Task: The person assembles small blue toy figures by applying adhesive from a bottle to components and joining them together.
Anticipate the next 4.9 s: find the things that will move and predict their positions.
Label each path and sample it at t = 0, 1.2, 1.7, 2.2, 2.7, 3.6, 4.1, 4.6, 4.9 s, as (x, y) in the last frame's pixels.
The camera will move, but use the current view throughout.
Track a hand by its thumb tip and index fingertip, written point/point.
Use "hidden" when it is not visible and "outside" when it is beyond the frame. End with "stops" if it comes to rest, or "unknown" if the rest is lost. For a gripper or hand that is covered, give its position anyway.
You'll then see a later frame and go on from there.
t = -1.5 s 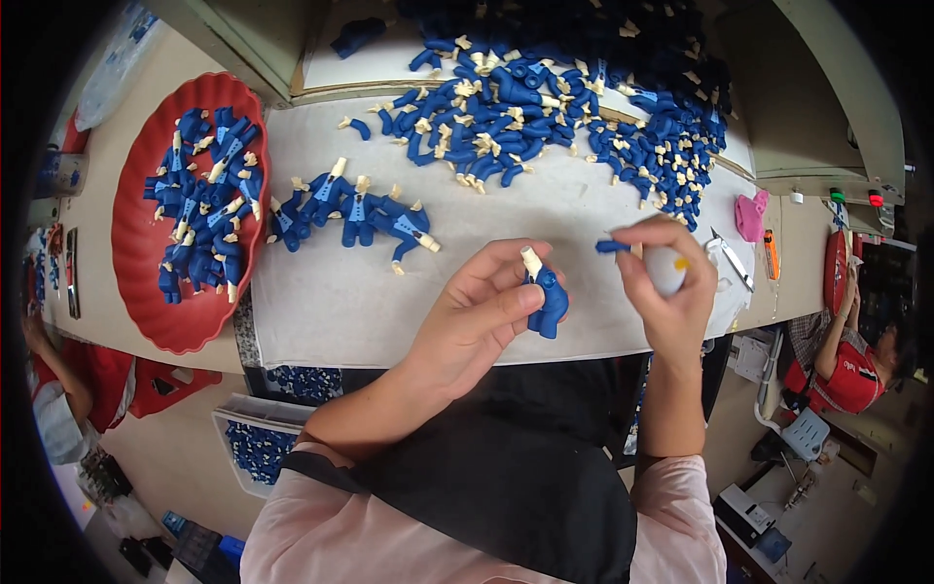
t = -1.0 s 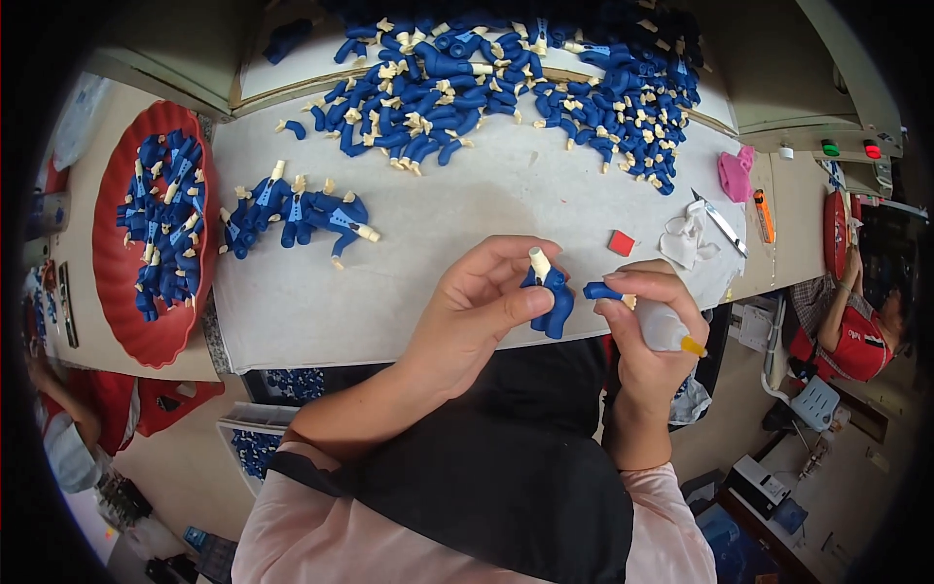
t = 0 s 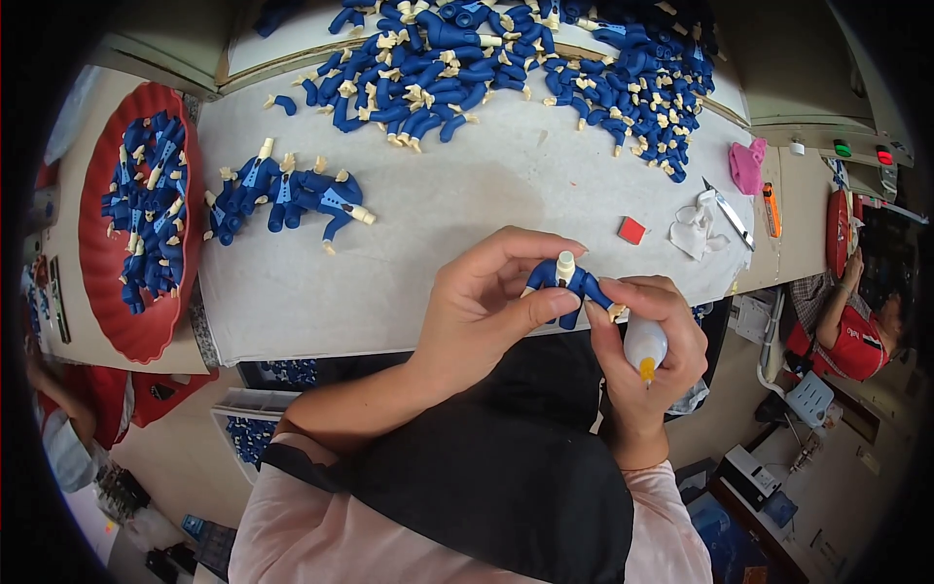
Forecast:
white glue bottle with yellow nozzle: (645, 345) (635, 347) (631, 322) (617, 315) (600, 298) (610, 291) (647, 321) stops
blue toy figure body: (565, 289) (576, 298) (566, 287) (556, 282) (533, 267) (542, 260) (555, 264) (558, 276) (579, 283)
blue toy arm: (598, 295) (599, 304) (591, 289) (580, 280) (557, 265) (567, 256) (569, 264) (578, 258) (596, 274)
left hand: (565, 305)/(574, 249) (558, 306)/(574, 269) (553, 294)/(568, 253) (544, 287)/(555, 245) (532, 274)/(546, 233) (543, 266)/(557, 229) (523, 246)/(541, 207) (517, 243)/(575, 231) (544, 272)/(561, 226)
right hand: (593, 312)/(611, 288) (585, 316)/(603, 293) (582, 302)/(595, 284) (572, 301)/(586, 279) (567, 286)/(577, 267) (569, 276)/(581, 257) (575, 300)/(619, 239) (590, 297)/(619, 262) (590, 311)/(619, 268)

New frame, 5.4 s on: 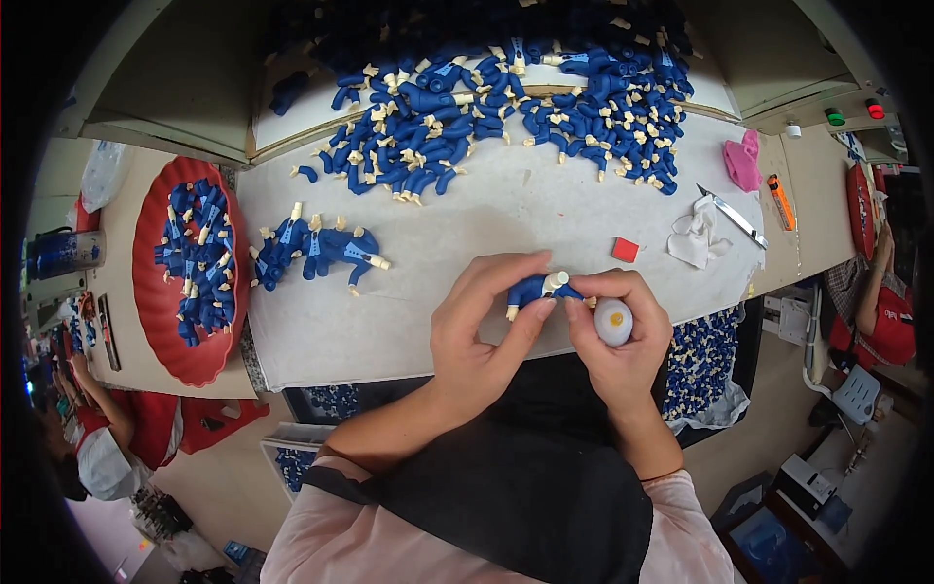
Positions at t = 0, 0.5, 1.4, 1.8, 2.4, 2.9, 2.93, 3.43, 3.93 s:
white glue bottle with yellow nozzle: (613, 321) (600, 302) (620, 312) (620, 322) (635, 321) (656, 339) (663, 342) (675, 381) (650, 386)
blue toy figure body: (550, 289) (532, 272) hidden hidden (298, 298) stops
blue toy arm: (574, 293) (557, 278) hidden hidden hidden (313, 308) stops
blue toy figure body: hidden hidden hidden hidden hidden (539, 278) (541, 279) (566, 303) (571, 305)
left hand: (542, 303)/(539, 261) (529, 288)/(528, 245) (347, 299)/(334, 277) (316, 204)/(294, 165) (332, 54)/(312, 25) (520, 259)/(547, 218) (523, 263)/(549, 221) (540, 300)/(569, 261) (545, 302)/(574, 263)
right hand: (565, 305)/(577, 282) (552, 289)/(562, 276) (571, 309)/(574, 263) (576, 322)/(580, 277) (609, 330)/(625, 272) (631, 364)/(651, 310) (642, 366)/(664, 317) (638, 426)/(702, 368) (604, 412)/(680, 379)

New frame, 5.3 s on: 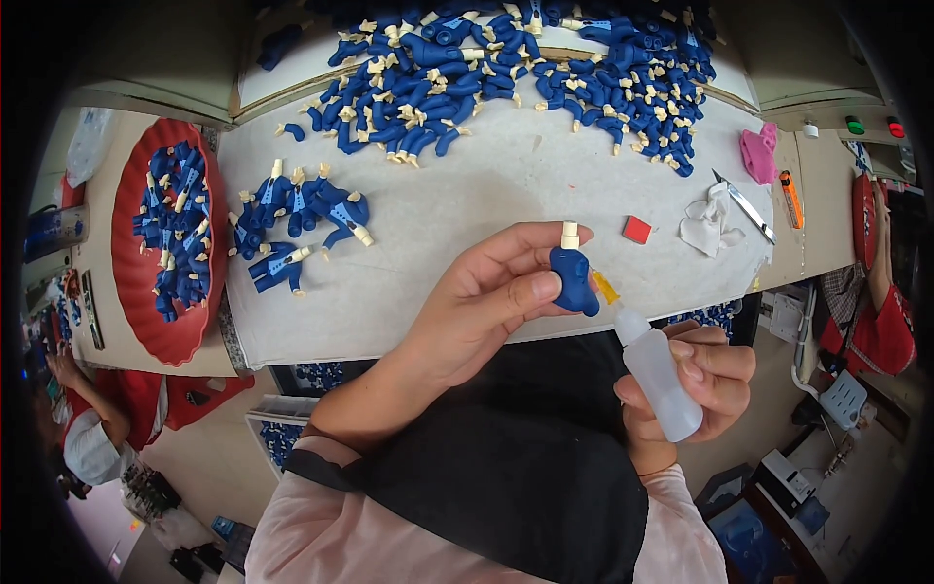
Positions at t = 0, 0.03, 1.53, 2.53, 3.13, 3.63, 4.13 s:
white glue bottle with yellow nozzle: (657, 375) (656, 375) (655, 370) (655, 361) (681, 197) (662, 168) (640, 178)
blue toy figure body: hidden hidden (575, 284) hidden (509, 235) (516, 240) (517, 245)
right hand: (601, 393)/(684, 373) (600, 392)/(683, 372) (593, 397)/(672, 359) (598, 384)/(673, 350) (651, 198)/(672, 164) (632, 159)/(642, 140) (611, 181)/(621, 162)

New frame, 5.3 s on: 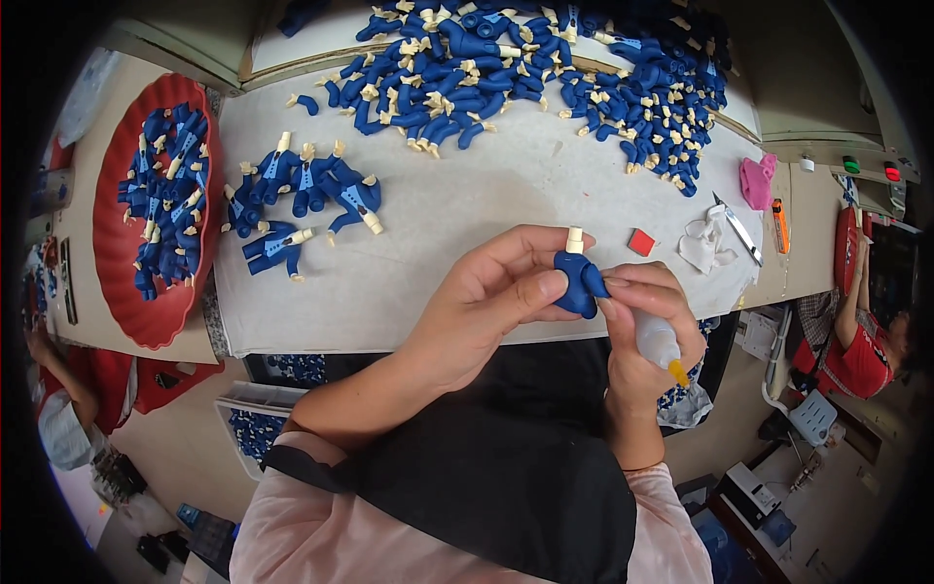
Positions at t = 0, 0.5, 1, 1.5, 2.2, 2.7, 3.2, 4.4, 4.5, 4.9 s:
white glue bottle with yellow nozzle: (658, 343) (649, 344) (638, 368) (610, 376) (600, 383) (597, 388) hidden (647, 340) (671, 350) (668, 398)
blue toy figure body: (574, 279) (573, 279) (578, 280) (568, 281) (562, 292) (562, 297) (562, 294) (557, 296) (561, 299) (560, 307)
blue toy arm: (594, 282) (591, 282) (589, 289) (576, 289) (556, 302) (550, 299) (549, 298) hidden hidden hidden
left hand: (556, 272)/(579, 240) (560, 275)/(578, 242) (563, 290)/(581, 240) (552, 294)/(571, 247) (542, 279)/(571, 256) (536, 266)/(572, 252) (534, 264)/(573, 255) (543, 271)/(569, 240) (547, 274)/(576, 245) (550, 286)/(579, 254)
right hand: (592, 297)/(611, 282) (589, 291)/(608, 280) (593, 300)/(606, 287) (582, 313)/(595, 295) (556, 337)/(600, 325) (557, 339)/(583, 321) unknown

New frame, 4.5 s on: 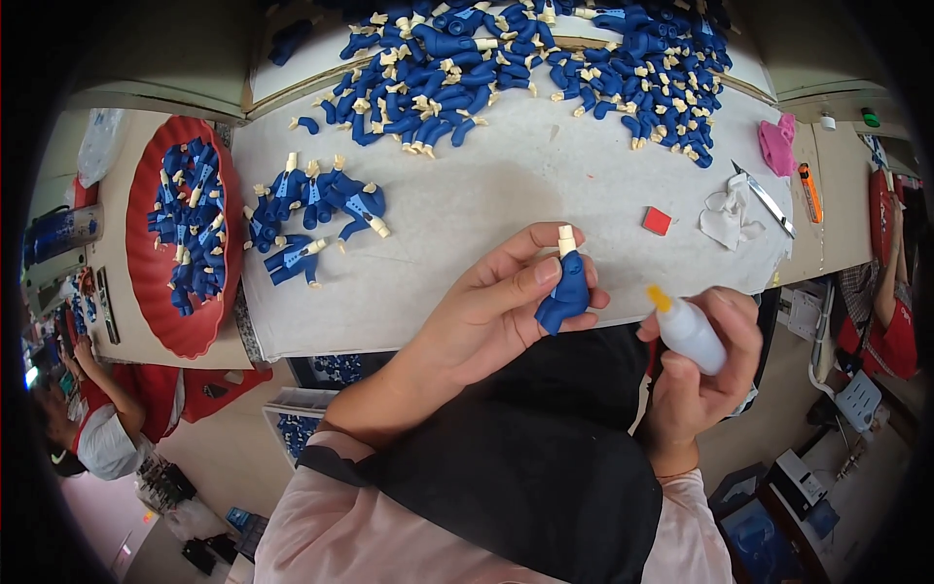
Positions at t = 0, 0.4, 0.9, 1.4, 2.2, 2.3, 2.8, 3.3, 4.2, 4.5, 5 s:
white glue bottle with yellow nozzle: (689, 334) (680, 388) (663, 389) (663, 385) (654, 381) (654, 381) (660, 380) (708, 348) (644, 203) (704, 325) (676, 347)
blue toy figure body: (566, 286) (565, 295) (569, 301) (570, 302) (565, 292) (564, 291) (565, 290) (550, 275) (507, 271) (585, 284) (585, 289)
blue toy arm: hidden hidden hidden hidden hidden hidden (541, 270) hidden hidden hidden (562, 271)
blue toy arm: hidden hidden hidden hidden hidden hidden hidden hidden (576, 186) (642, 281) (626, 290)
left hand: (548, 262)/(579, 230) (550, 274)/(584, 239) (555, 273)/(588, 244) (559, 276)/(590, 244) (555, 276)/(565, 240) (555, 276)/(565, 238) (560, 278)/(569, 245) (534, 263)/(550, 222) (484, 258)/(498, 214) (568, 274)/(575, 236) (585, 297)/(585, 251)
right hand: (645, 354)/(696, 315) (624, 417)/(709, 377) (604, 411)/(686, 378) (609, 404)/(686, 375) (595, 393)/(675, 369) (595, 393)/(671, 371) (602, 396)/(682, 366) (651, 361)/(738, 327) (578, 205)/(581, 181) (636, 294)/(650, 272) (619, 303)/(637, 282)

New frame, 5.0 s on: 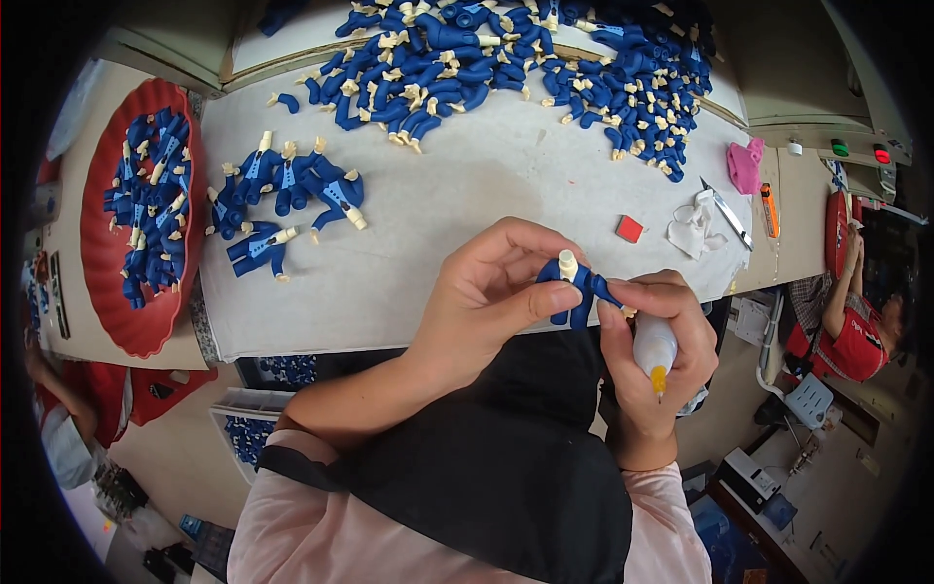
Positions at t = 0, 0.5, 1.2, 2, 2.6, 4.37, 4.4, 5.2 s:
white glue bottle with yellow nozzle: (655, 347) (652, 346) (640, 331) (624, 303) (611, 293) (602, 284) (604, 283) (559, 358)
blue toy figure body: (569, 291) (571, 291) (569, 280) (555, 263) (547, 258) (540, 252) (540, 248) (540, 256)
blue toy arm: (547, 273) (548, 274) (539, 274) (530, 258) (523, 250) (515, 242) (515, 240) (503, 271)
blue toy arm: (607, 293) (606, 292) (595, 286) (583, 262) (573, 253) (566, 248) (566, 246) (519, 234)
left hand: (569, 298)/(571, 254) (573, 300)/(574, 254) (564, 293)/(569, 260) (549, 271)/(557, 238) (544, 260)/(552, 231) (536, 255)/(540, 226) (536, 254)/(540, 223) (501, 236)/(527, 219)
right hand: (599, 305)/(621, 286) (599, 306)/(616, 284) (590, 298)/(606, 278) (577, 284)/(592, 263) (571, 274)/(584, 257) (558, 271)/(576, 248) (556, 271)/(574, 244) (533, 304)/(546, 285)

